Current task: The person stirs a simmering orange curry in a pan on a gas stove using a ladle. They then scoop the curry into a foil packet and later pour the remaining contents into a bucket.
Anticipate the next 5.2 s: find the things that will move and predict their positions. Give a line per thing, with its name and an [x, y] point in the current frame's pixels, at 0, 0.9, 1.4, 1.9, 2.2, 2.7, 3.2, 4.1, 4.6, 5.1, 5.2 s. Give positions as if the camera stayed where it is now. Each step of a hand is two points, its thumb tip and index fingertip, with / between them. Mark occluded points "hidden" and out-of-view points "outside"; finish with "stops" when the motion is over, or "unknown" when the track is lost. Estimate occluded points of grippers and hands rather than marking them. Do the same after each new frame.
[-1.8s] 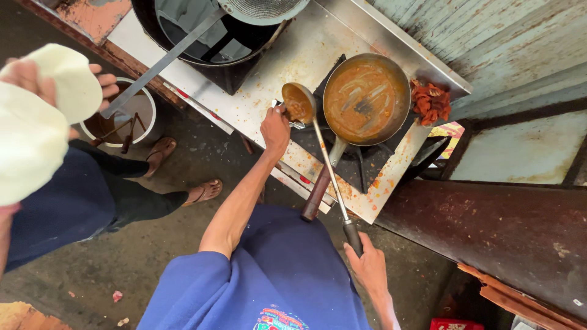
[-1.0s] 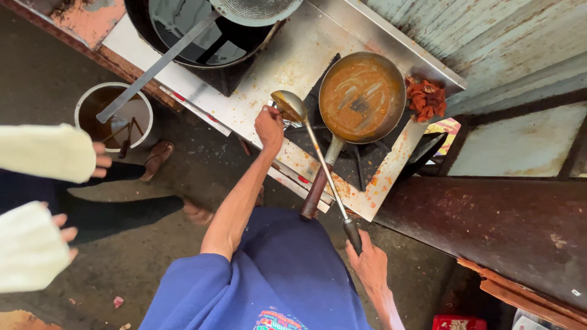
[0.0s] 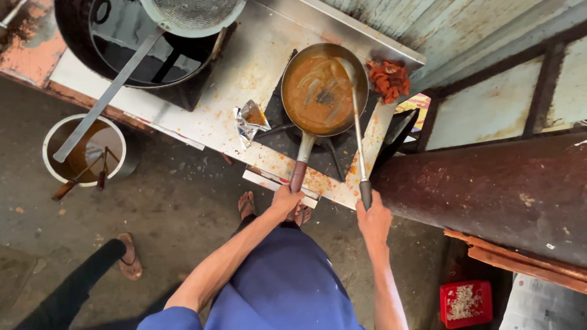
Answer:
long steel ladle with black grip: [358, 128] [327, 134] [340, 123] [343, 128] [350, 117] [357, 117] [337, 126] [365, 107] [368, 142] [376, 129] [373, 132]
right hand: [361, 202]/[368, 191] [344, 205]/[347, 198] [338, 180]/[335, 177] [357, 207]/[365, 189] [354, 193]/[366, 176] [366, 188]/[376, 174] [365, 199]/[373, 176] [392, 183]/[402, 157] [404, 212]/[413, 186] [413, 173]/[422, 165] [409, 179]/[417, 169]

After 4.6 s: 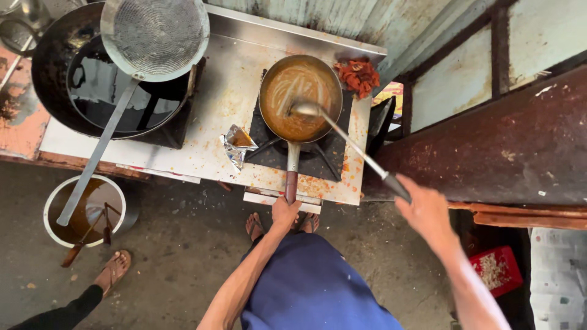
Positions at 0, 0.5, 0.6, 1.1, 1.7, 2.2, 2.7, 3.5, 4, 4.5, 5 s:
long steel ladle with black grip: [350, 143] [355, 129] [352, 133] [360, 112] [348, 133] [338, 135] [316, 146] [333, 154] [324, 142] [332, 123] [330, 141]
right hand: [399, 200]/[401, 174] [397, 162]/[404, 153] [395, 168]/[401, 158] [398, 168]/[404, 152] [366, 195]/[374, 179] [351, 202]/[359, 185] [352, 206]/[357, 182] [394, 208]/[387, 184] [391, 192]/[379, 170] [378, 179]/[377, 156] [372, 204]/[370, 187]

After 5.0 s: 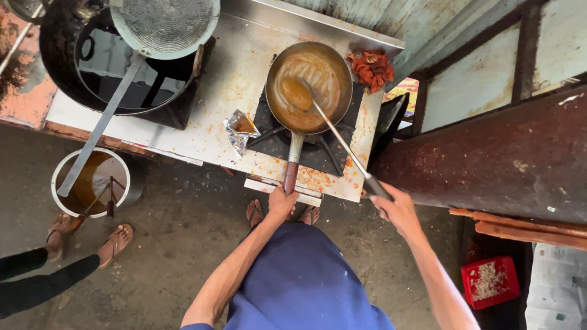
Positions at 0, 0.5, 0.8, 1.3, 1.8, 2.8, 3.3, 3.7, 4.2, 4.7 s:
long steel ladle with black grip: [335, 132] [342, 145] [347, 138] [373, 127] [334, 130] [298, 151] [279, 158] [279, 161] stops
left hand: [297, 194]/[293, 197] [296, 193]/[292, 196] [295, 193]/[292, 196] [296, 193]/[292, 196] [298, 194]/[294, 196] [236, 143]/[236, 143] [226, 132]/[225, 126] stops
right hand: [373, 201]/[373, 182] [397, 201]/[397, 176] [400, 198]/[401, 173] [428, 177]/[430, 153] [383, 170]/[387, 174] [342, 226]/[332, 218] [321, 233]/[322, 215] [324, 234]/[328, 215] [327, 233]/[332, 211] [330, 234]/[334, 212]

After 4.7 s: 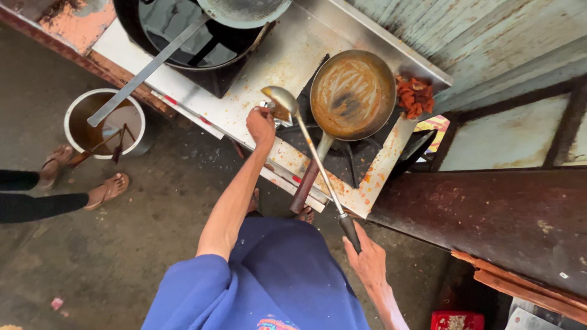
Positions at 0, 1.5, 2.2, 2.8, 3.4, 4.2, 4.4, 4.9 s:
long steel ladle with black grip: [316, 159] [360, 154] [401, 144] [368, 135] [341, 151] [316, 160] [317, 156] [364, 153]
left hand: [269, 114]/[268, 111] [319, 193]/[305, 188] [319, 192]/[311, 193] [321, 195]/[313, 196] [278, 130]/[276, 128] [269, 119]/[270, 114] [269, 118]/[269, 114] [289, 136]/[282, 130]
right hand: [346, 240]/[355, 221] [380, 226]/[390, 208] [443, 202]/[455, 189] [401, 184]/[384, 186] [360, 245]/[356, 230] [344, 242]/[353, 224] [345, 242]/[352, 225] [385, 239]/[377, 229]

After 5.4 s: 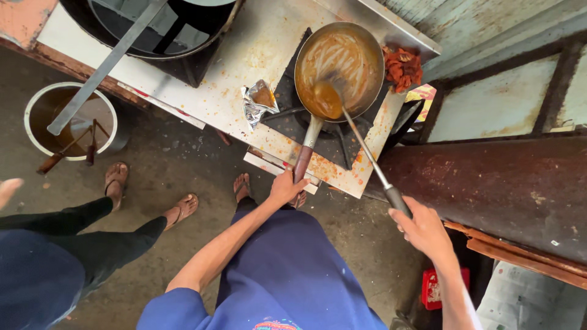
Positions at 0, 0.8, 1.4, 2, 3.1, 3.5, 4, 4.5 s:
long steel ladle with black grip: [362, 145] [335, 126] [302, 140] [300, 143] [365, 132] [372, 165] [216, 270] outside
frying pan with brown wooden handle: [338, 78] [339, 80] [332, 74] [332, 74] [335, 81] [307, 163] [164, 314] outside
left hand: [310, 181]/[294, 173] [306, 178]/[294, 173] [254, 107]/[252, 94] [248, 103]/[249, 101] [296, 184]/[292, 189] [245, 282]/[245, 278] outside outside
right hand: [392, 211]/[395, 207] [360, 188]/[345, 186] [336, 228]/[342, 210] [333, 226]/[340, 209] [366, 227]/[360, 216] [420, 263]/[410, 247] [295, 269]/[286, 264] [137, 320]/[137, 323]

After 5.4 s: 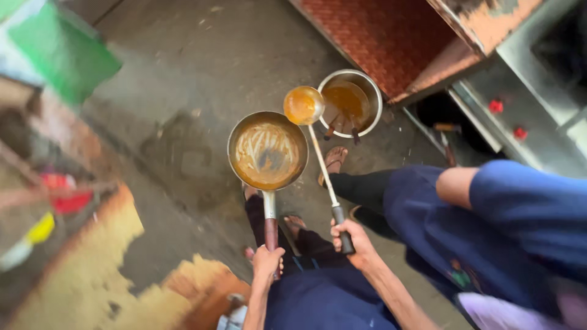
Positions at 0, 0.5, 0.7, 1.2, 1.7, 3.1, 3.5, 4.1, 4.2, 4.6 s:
long steel ladle with black grip: [319, 156] [344, 113] [347, 114] [368, 120] [365, 149] [372, 110] [385, 118] [383, 123] [385, 120] [370, 122]
frying pan with brown wooden handle: [268, 155] [289, 81] [297, 74] [326, 76] [378, 82] [378, 74] [380, 80] [367, 54] [376, 57] [375, 62]
left hand: [282, 249]/[278, 251] [224, 156]/[216, 160] [227, 145]/[220, 145] [247, 131]/[238, 124] [291, 107]/[287, 102] [297, 104]/[295, 100] [297, 111]/[296, 108] [304, 114]/[301, 97] stops
right hand: [338, 224]/[333, 222] [323, 139]/[321, 142] [333, 133]/[331, 138] [340, 149]/[336, 152] [325, 190]/[323, 190] [331, 149]/[339, 152] [332, 160]/[335, 163] [349, 150]/[345, 153] [354, 145]/[350, 149] [355, 137]/[351, 139]

